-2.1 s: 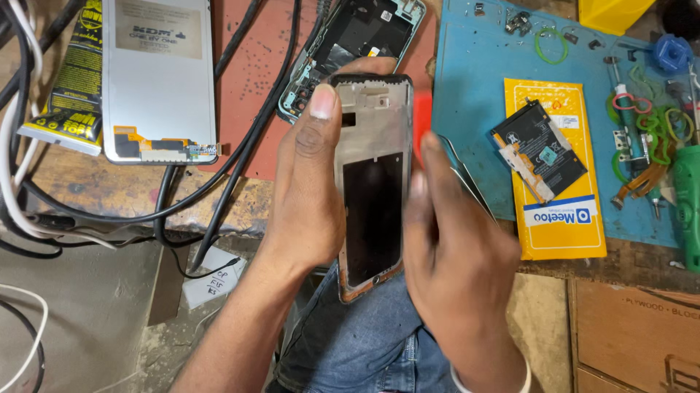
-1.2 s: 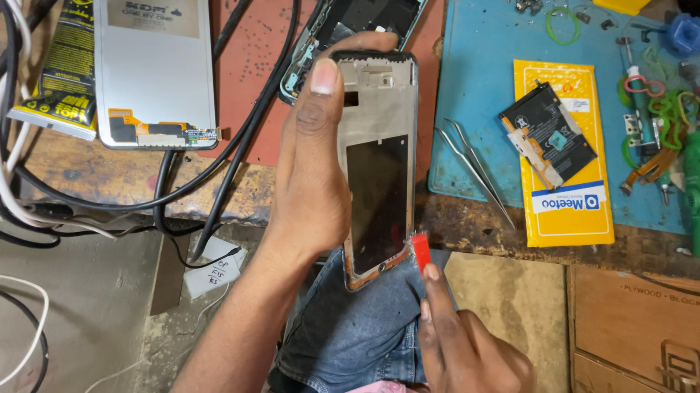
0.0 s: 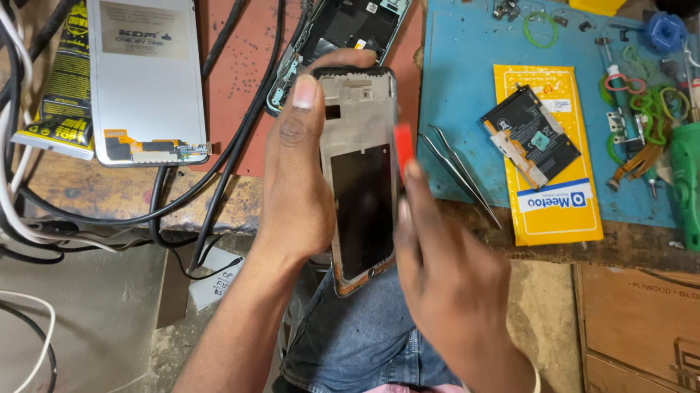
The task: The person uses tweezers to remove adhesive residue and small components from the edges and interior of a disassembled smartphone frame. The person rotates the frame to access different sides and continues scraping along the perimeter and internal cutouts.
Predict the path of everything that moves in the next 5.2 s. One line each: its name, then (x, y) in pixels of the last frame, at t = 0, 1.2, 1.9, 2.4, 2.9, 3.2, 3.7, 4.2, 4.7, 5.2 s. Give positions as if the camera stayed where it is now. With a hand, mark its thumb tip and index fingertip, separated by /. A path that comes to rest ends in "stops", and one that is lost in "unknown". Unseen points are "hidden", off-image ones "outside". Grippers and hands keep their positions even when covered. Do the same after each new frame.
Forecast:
silver and black smartphone frame: (361, 179) (347, 173) (331, 187) (335, 178) (338, 177) (337, 177) (343, 181) (348, 181) (354, 189) (353, 192)
red-handled cleaning brush: (406, 159) (597, 180) stops
curved metal tweezers: (463, 175) (463, 175) (530, 199) (455, 107) (467, 103) (459, 113) (465, 113) (477, 125) (483, 143) (493, 129)
left hand: (301, 80)/(366, 67) (271, 74)/(352, 53) (257, 103)/(379, 87) (268, 104)/(371, 86) (274, 103)/(373, 92) (276, 104)/(372, 92) (279, 105)/(375, 92) (281, 107)/(384, 96) (294, 110)/(390, 103) (292, 114)/(386, 104)
right hand: (402, 213)/(415, 162) (478, 225)/(496, 205) (497, 189)/(503, 163) (429, 113)/(451, 83) (433, 111)/(454, 85) (420, 114)/(445, 96) (419, 112)/(441, 98) (425, 124)/(446, 118) (423, 133)/(444, 127) (456, 114)/(474, 94)

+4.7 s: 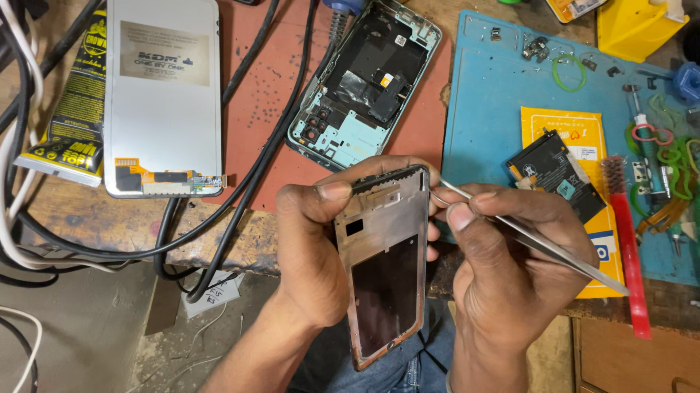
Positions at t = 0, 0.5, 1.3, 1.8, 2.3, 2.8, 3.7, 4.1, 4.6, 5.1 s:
curved metal tweezers: (534, 237) (548, 226) (499, 262) (481, 264) (490, 273) (492, 278) (526, 247) (529, 220) stops
right hand: (462, 207)/(486, 205) (502, 197)/(520, 173) (456, 207)/(471, 199) (436, 208)/(462, 206) (444, 216)/(463, 210) (442, 218)/(462, 210) (481, 216)/(500, 207) (466, 195)/(491, 186) (467, 185)/(488, 186) (468, 190)/(489, 184)

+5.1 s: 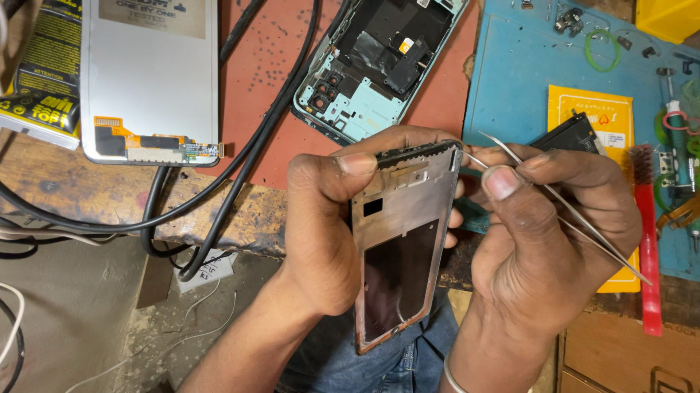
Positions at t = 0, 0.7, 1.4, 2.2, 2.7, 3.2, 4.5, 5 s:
silver and black smartphone frame: (401, 242) (403, 247) (408, 251) (412, 251) (408, 255) (409, 256) (415, 261) (409, 241)
curved metal tweezers: (564, 212) (566, 231) (564, 254) (569, 243) (562, 274) (554, 314) (559, 302) (556, 252)
left hand: (350, 157)/(454, 152) (350, 159)/(455, 155) (361, 162)/(457, 163) (361, 164)/(456, 167) (362, 168)/(457, 163) (356, 157)/(456, 154) (372, 169)/(448, 175) (388, 90)/(412, 120)
right hand: (503, 178)/(530, 174) (500, 199)/(520, 198) (496, 206)/(528, 209) (497, 196)/(529, 189) (489, 228)/(517, 228) (479, 262)/(510, 264) (484, 247)/(514, 245) (480, 188)/(513, 194)

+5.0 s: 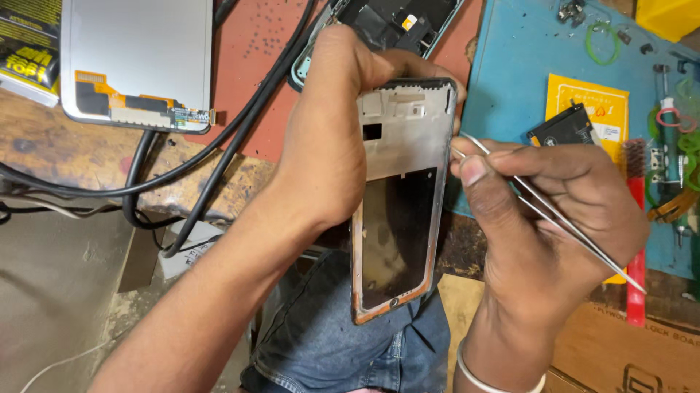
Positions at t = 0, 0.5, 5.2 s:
silver and black smartphone frame: (400, 199) (395, 189) (393, 96)
curved metal tweezers: (551, 213) (525, 294) (513, 255)
left hand: (383, 30)/(408, 69) (356, 25)/(437, 80) outside
right hand: (476, 148)/(509, 155) (452, 238)/(479, 234) (450, 219)/(475, 212)

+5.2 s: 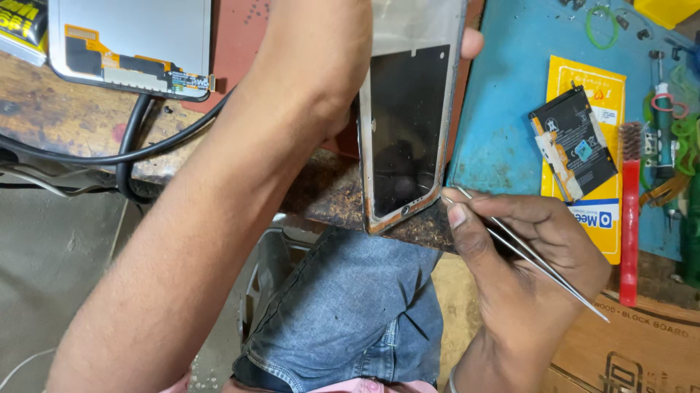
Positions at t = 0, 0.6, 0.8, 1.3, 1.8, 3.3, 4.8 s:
silver and black smartphone frame: (410, 87) (348, 281) (375, 290) (392, 311) (401, 323) (402, 314) (406, 324)
curved metal tweezers: (525, 251) (514, 250) (515, 240) (502, 248) (490, 269) (472, 280) (484, 267)
left hand: outside (214, 314)/(256, 265) (265, 329)/(271, 291) (323, 309)/(325, 260) (367, 257)/(432, 249) (381, 260)/(420, 249) (376, 250)/(410, 248)
right hand: (462, 214)/(487, 207) (455, 189)/(487, 183) (461, 180)/(492, 183) (444, 197)/(481, 189) (418, 249)/(438, 222) (456, 287)/(443, 254) (405, 259)/(421, 245)

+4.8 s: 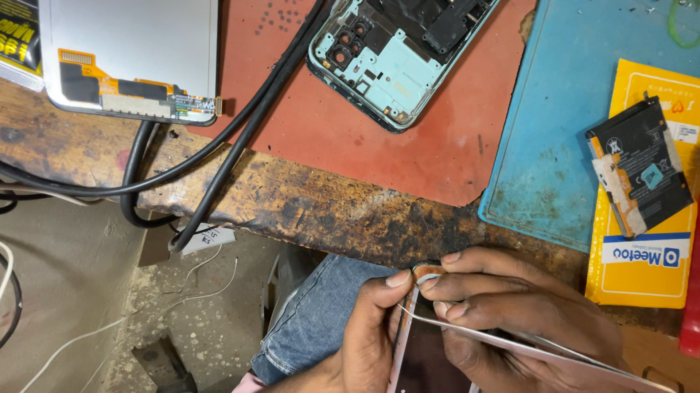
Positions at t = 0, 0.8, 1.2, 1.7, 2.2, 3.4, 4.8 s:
silver and black smartphone frame: (429, 366) (428, 368) (427, 368) (424, 373) (427, 370) (418, 373) outside
curved metal tweezers: (536, 347) (526, 342) (520, 345) (516, 368) (531, 349) (526, 361) outside
left hand: (400, 277)/(438, 279) (401, 277)/(441, 276) (401, 278)/(443, 275) (397, 277)/(436, 300) (392, 274)/(439, 272) (392, 270)/(432, 279) (388, 275)/(497, 323)
right hand: (437, 318)/(458, 303) (441, 315)/(469, 299) (440, 325)/(467, 304) (427, 338)/(450, 330) (432, 308)/(454, 296) (429, 326)/(454, 315) outside

